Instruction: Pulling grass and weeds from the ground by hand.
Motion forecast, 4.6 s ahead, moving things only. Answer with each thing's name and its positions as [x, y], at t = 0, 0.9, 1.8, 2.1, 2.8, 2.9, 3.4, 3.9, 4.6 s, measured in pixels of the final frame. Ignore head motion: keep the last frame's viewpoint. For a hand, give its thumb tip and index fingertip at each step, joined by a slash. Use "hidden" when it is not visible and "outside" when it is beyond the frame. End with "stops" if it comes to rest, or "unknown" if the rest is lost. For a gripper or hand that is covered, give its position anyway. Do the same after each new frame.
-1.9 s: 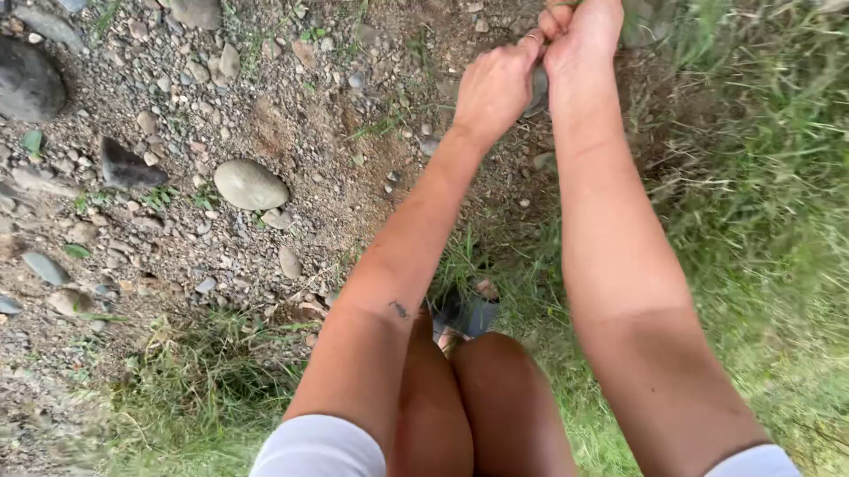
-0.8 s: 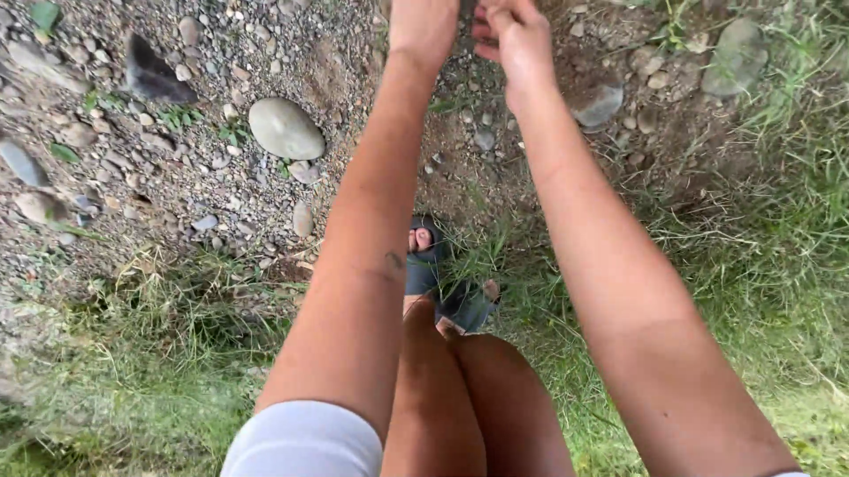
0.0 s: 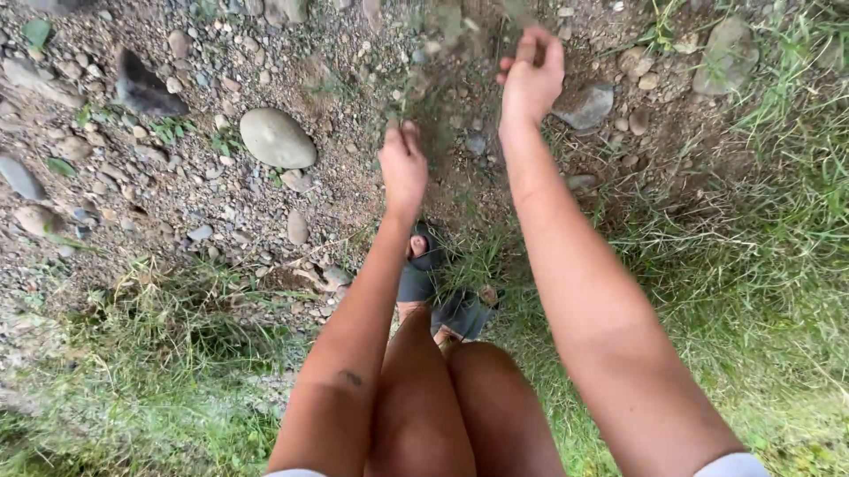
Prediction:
small tuft of grass with soil: [422, 73] [493, 102] outside outside hidden hidden hidden hidden hidden
left hand: [411, 119]/[404, 113] [492, 112]/[489, 106] outside outside outside outside outside [580, 311]/[567, 303] [594, 178]/[600, 158]
right hand: [528, 36]/[526, 33] [582, 129]/[566, 135] [332, 466]/[317, 455] outside outside outside outside [760, 347]/[736, 323] [611, 210]/[641, 175]

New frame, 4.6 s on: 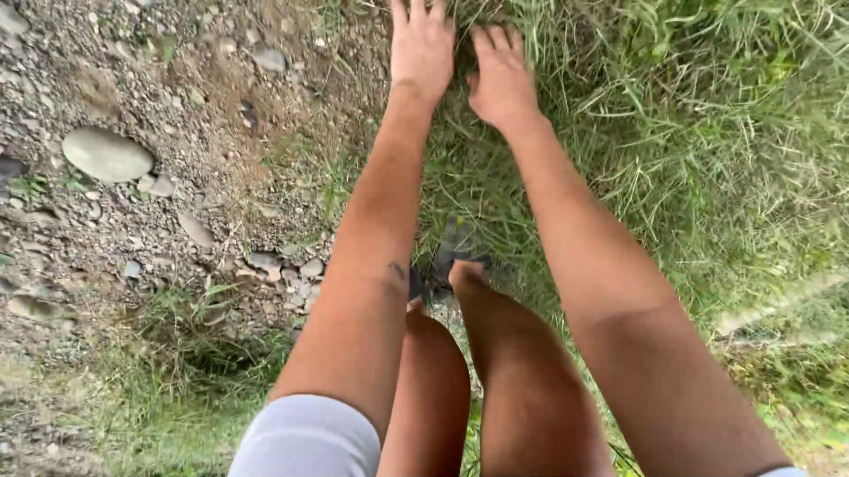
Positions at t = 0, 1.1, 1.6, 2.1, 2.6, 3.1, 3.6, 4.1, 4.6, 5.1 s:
handful of thin grass stems: [464, 27] [238, 254] outside outside hidden hidden hidden hidden hidden hidden
small wisp of green grass: hidden hidden hidden hidden hidden [335, 167] [314, 178] [290, 261] hidden hidden
left hand: [444, 43]/[442, 19] [238, 298]/[232, 280] outside outside [247, 345]/[245, 341] [299, 235]/[297, 230] [268, 231]/[256, 201] [290, 277]/[279, 268] outside outside
right hand: [478, 67]/[479, 9] [334, 261]/[358, 210] [212, 455]/[225, 413] outside/[150, 467] [290, 303]/[291, 289] [315, 177]/[322, 160] [318, 187]/[322, 189] [286, 284]/[287, 283] outside outside

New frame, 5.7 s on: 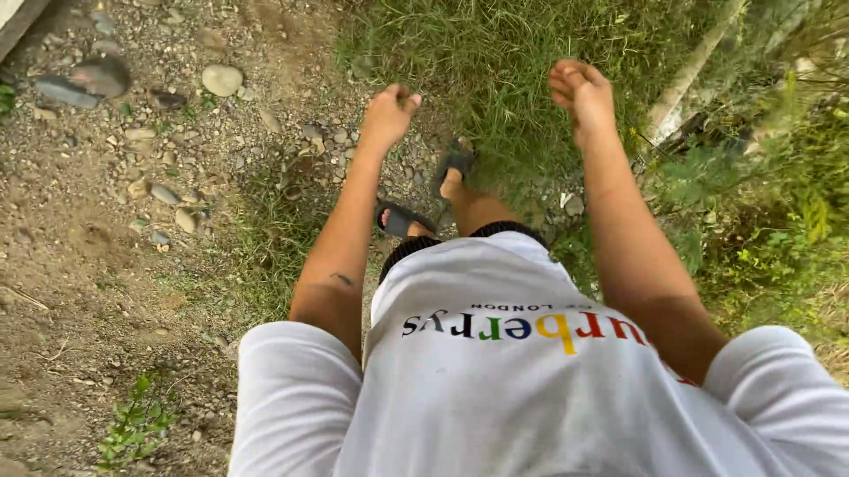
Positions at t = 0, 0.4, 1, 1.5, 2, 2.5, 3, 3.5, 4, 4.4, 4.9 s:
large bunch of grass and leafy weeds with roots: hidden [432, 77] [432, 77] [428, 56] [437, 33] [457, 32] [391, 13] [352, 9] [372, 21] [371, 24] [379, 22]
left hand: [419, 100]/[405, 97] [428, 65]/[381, 50] [405, 51]/[372, 22] [403, 46]/[401, 47] [419, 24]/[421, 27] [444, 34]/[445, 26] [392, 0]/outside outside outside outside [379, 1]/outside
right hand: [564, 71]/[556, 66] [488, 37]/[481, 33] [424, 31]/[425, 32] [405, 26]/[405, 34] [423, 11]/[419, 14] [447, 7]/[444, 16] outside outside outside outside outside

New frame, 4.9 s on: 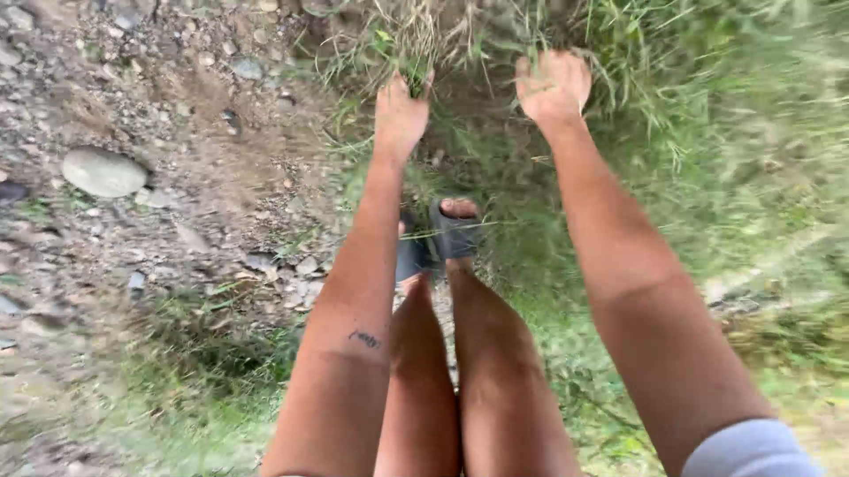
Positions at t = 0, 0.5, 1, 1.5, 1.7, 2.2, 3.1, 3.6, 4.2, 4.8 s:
large bunch of grass and leafy weeds with roots: [414, 46] [551, 61] [349, 77] [388, 82] [374, 90] [407, 61] outside outside hidden hidden
left hand: [422, 94]/[418, 69] [555, 104]/[530, 108] [352, 103]/[349, 106] [407, 101]/[395, 106] [395, 103]/[385, 116] [414, 113]/[413, 119] outside outside outside [465, 452]/[452, 417]
right hand: [525, 70]/[539, 85] [607, 97]/[588, 104] [444, 119]/[429, 117] [463, 94]/[468, 64] [447, 90]/[461, 91] [470, 110]/[470, 138] outside outside outside [699, 368]/[641, 307]

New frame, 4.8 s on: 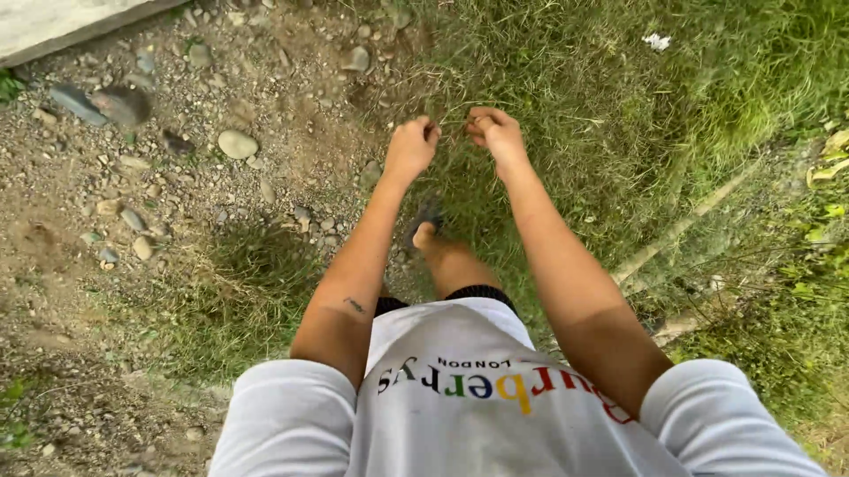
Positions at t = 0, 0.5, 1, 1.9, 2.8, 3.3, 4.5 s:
bunch of green and dry grass: hidden hidden [470, 43] [470, 43] [524, 46] outside outside
left hand: [434, 130]/[432, 131] [462, 79]/[439, 73] [468, 58]/[452, 19] [450, 53]/[450, 55] [517, 52]/[517, 44] outside [423, 20]/[423, 16]
right hand: [480, 114]/[472, 109] [505, 74]/[505, 67] [479, 53]/[480, 49] [478, 56]/[487, 57] [536, 58]/[526, 58] [466, 1]/[460, 9] [436, 2]/outside

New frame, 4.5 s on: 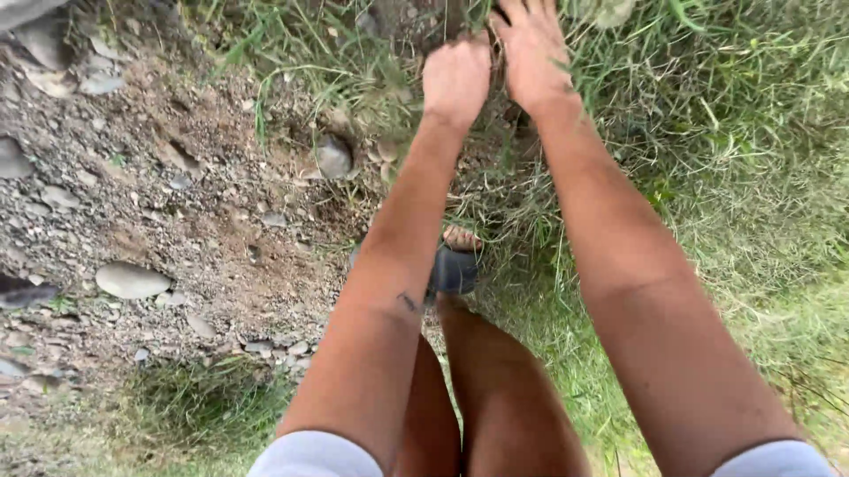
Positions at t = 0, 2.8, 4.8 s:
bunch of green and dry grass: [462, 29] outside [428, 8]
left hand: [472, 60]/[473, 48] [660, 24]/outside [432, 31]/[402, 13]
right hand: [506, 36]/[496, 13] outside outside

